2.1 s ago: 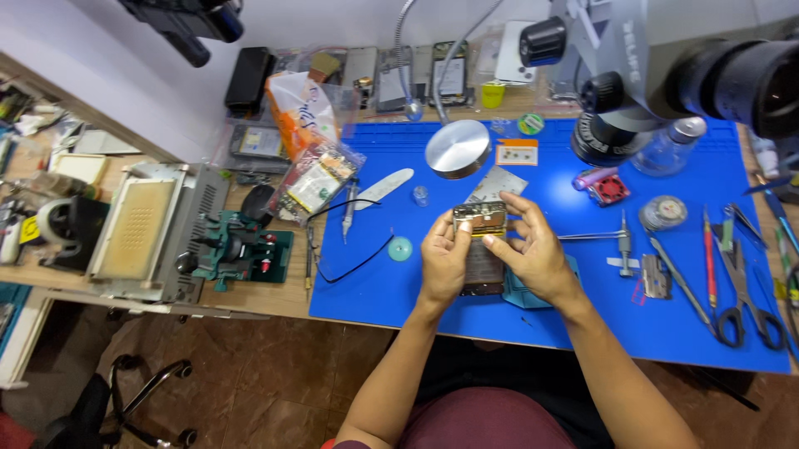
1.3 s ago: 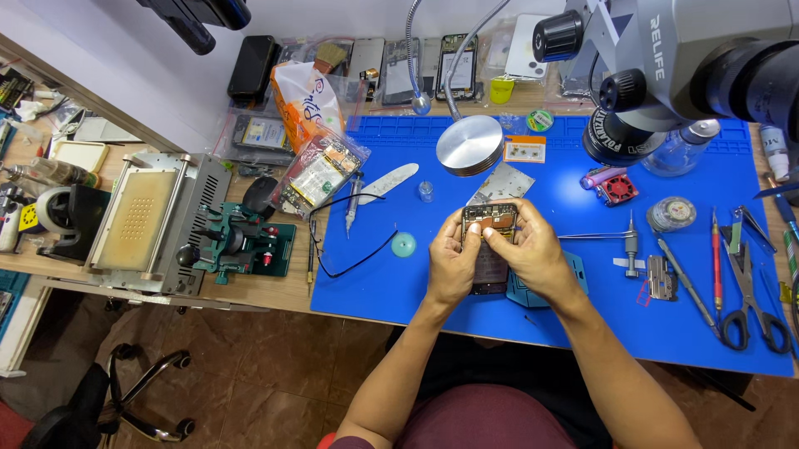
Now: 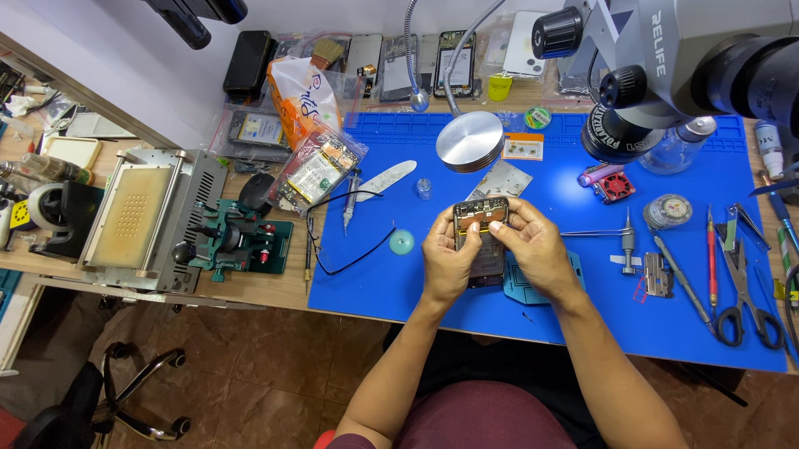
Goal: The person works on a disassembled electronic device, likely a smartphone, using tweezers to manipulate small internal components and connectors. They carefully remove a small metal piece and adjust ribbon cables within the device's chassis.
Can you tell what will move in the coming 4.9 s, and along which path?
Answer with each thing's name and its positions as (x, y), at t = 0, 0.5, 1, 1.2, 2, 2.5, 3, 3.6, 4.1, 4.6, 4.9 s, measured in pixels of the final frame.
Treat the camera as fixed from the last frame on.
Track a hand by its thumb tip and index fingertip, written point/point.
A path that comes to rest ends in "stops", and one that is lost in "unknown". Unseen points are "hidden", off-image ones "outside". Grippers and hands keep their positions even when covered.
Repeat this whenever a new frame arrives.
right hand: (492, 224)/(490, 196) (491, 227)/(492, 204) (486, 224)/(487, 200) (482, 236)/(487, 202) (500, 229)/(505, 207) (495, 227)/(497, 208) (495, 224)/(493, 206) (494, 224)/(492, 205) (496, 224)/(493, 208) (500, 226)/(499, 216) (498, 226)/(500, 218)

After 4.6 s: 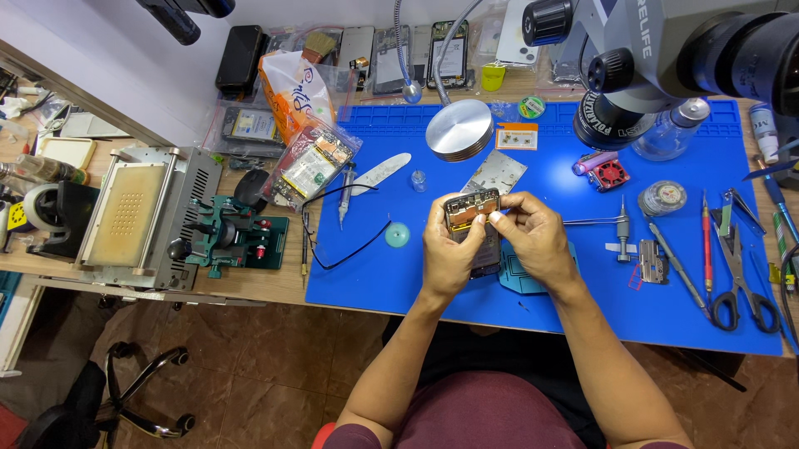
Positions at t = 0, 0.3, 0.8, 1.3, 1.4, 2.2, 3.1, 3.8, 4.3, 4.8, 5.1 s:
opened smartphone with exposed battery: (477, 233) (480, 234) (473, 231) (476, 234) (476, 234) (475, 238) (474, 236) (463, 228) (462, 224) (469, 227) (477, 235)
left hand: (481, 217)/(466, 194) (484, 216)/(471, 192) (469, 210)/(463, 188) (471, 213)/(468, 191) (471, 213)/(468, 190) (466, 211)/(469, 190) (464, 215)/(467, 190) (445, 200)/(442, 179) (444, 197)/(441, 179) (454, 203)/(451, 181) (466, 214)/(465, 189)
right hand: (495, 215)/(494, 205) (494, 215)/(495, 207) (489, 213)/(487, 187) (491, 217)/(484, 188) (488, 220)/(480, 189) (485, 205)/(482, 193) (490, 220)/(484, 179) (498, 221)/(492, 214) (491, 229)/(489, 213) (495, 227)/(496, 212) (501, 216)/(504, 204)

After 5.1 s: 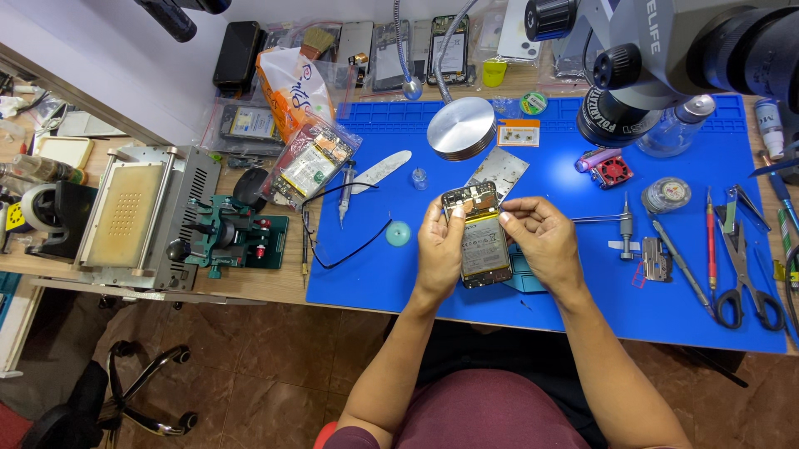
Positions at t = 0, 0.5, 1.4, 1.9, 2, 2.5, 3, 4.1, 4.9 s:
curved metal tweezers: (578, 220) (578, 220) (578, 220) (587, 222) (590, 215) (579, 213) (563, 212) stops
left hand: (467, 214)/(465, 188) (468, 217)/(468, 193) (498, 219)/(480, 203) (488, 218)/(475, 204) (488, 219)/(474, 205) (502, 224)/(483, 206) (506, 227)/(486, 209) (499, 221)/(484, 206) (498, 226)/(477, 207)
right hand: (503, 215)/(505, 203) (504, 218)/(504, 208) (500, 224)/(497, 214) (593, 222)/(587, 214) (592, 216)/(587, 209) (562, 216)/(555, 205) (543, 213)/(547, 203) (538, 208)/(543, 203) (535, 210)/(542, 206)

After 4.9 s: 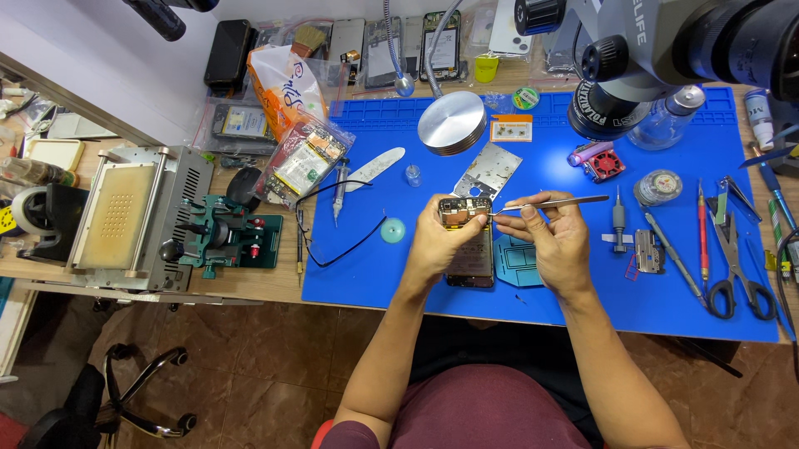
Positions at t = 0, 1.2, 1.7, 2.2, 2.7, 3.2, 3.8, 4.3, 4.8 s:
curved metal tweezers: (553, 203) (551, 209) (571, 209) (519, 232) (519, 233) (521, 234) (558, 218) (557, 211) (546, 200)
left hand: (491, 222)/(470, 203) (490, 221)/(465, 209) (482, 216)/(457, 203) (489, 214)/(466, 201) (489, 217)/(467, 198) (491, 221)/(470, 204) (482, 224)/(483, 205) (478, 212)/(481, 197) (481, 201)/(485, 184)
right hand: (527, 205)/(534, 201) (523, 211)/(529, 205) (552, 208)/(540, 202) (490, 235)/(491, 229) (496, 233)/(493, 240) (497, 234)/(498, 234) (547, 213)/(517, 223) (529, 209)/(526, 198) (524, 196)/(515, 192)

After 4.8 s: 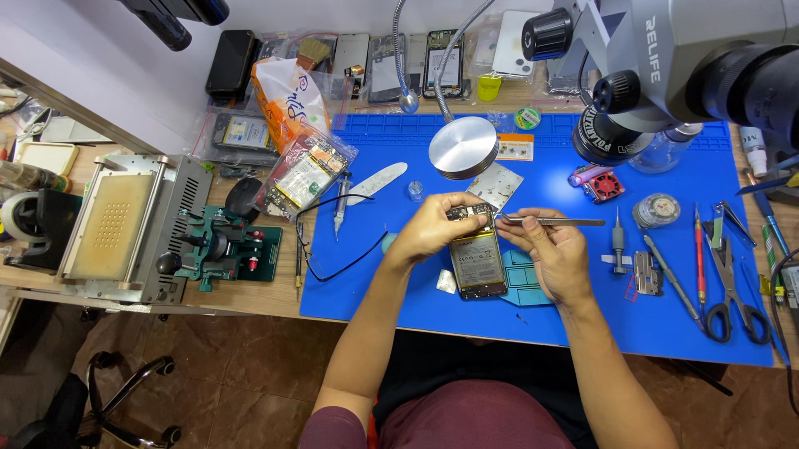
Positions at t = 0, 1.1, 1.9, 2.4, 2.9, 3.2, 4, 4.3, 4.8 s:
curved metal tweezers: (551, 222) (550, 227) (553, 236) (552, 235) (552, 232) (550, 228) (551, 225) (551, 224) (561, 247)
left hand: (486, 221)/(489, 204) (482, 231)/(487, 215) (487, 229)/(487, 220) (485, 229)/(487, 222) (485, 227)/(486, 220) (482, 225)/(485, 218) (487, 224)/(488, 217) (484, 222)/(487, 213) (471, 218)/(475, 208)
right hand: (528, 217)/(519, 213) (521, 222)/(514, 218) (520, 229)/(514, 224) (521, 228)/(515, 225) (520, 224)/(512, 224) (518, 222)/(511, 220) (520, 219)/(515, 218) (520, 219)/(513, 217) (576, 230)/(560, 205)

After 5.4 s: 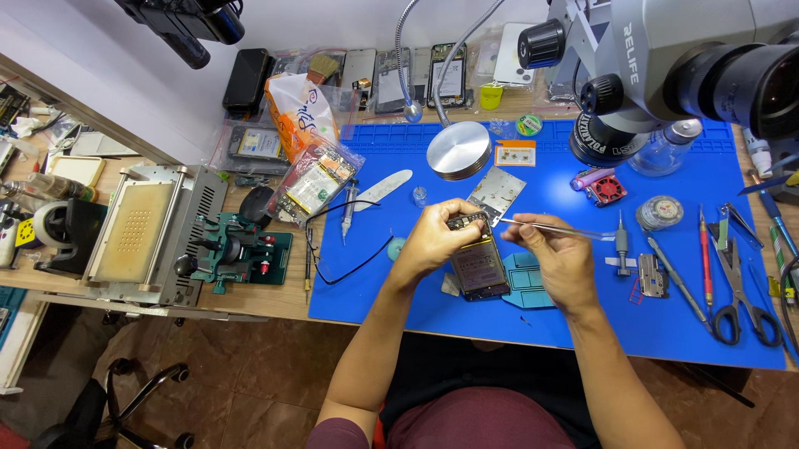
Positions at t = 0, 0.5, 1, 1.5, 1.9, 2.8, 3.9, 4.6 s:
opened smartphone with exposed battery: (477, 257) (478, 257) (480, 259) (479, 259) (477, 258) (476, 258) (475, 256) (501, 250)
curved metal tweezers: (556, 229) (543, 221) (544, 220) (543, 219) (539, 217) (540, 218) (589, 226) (596, 225)
right hand: (521, 225)/(517, 215) (507, 221)/(506, 215) (505, 219)/(507, 215) (504, 218)/(506, 215) (502, 215)/(502, 211) (501, 216)/(502, 211) (582, 236)/(595, 221) (513, 255)/(509, 243)

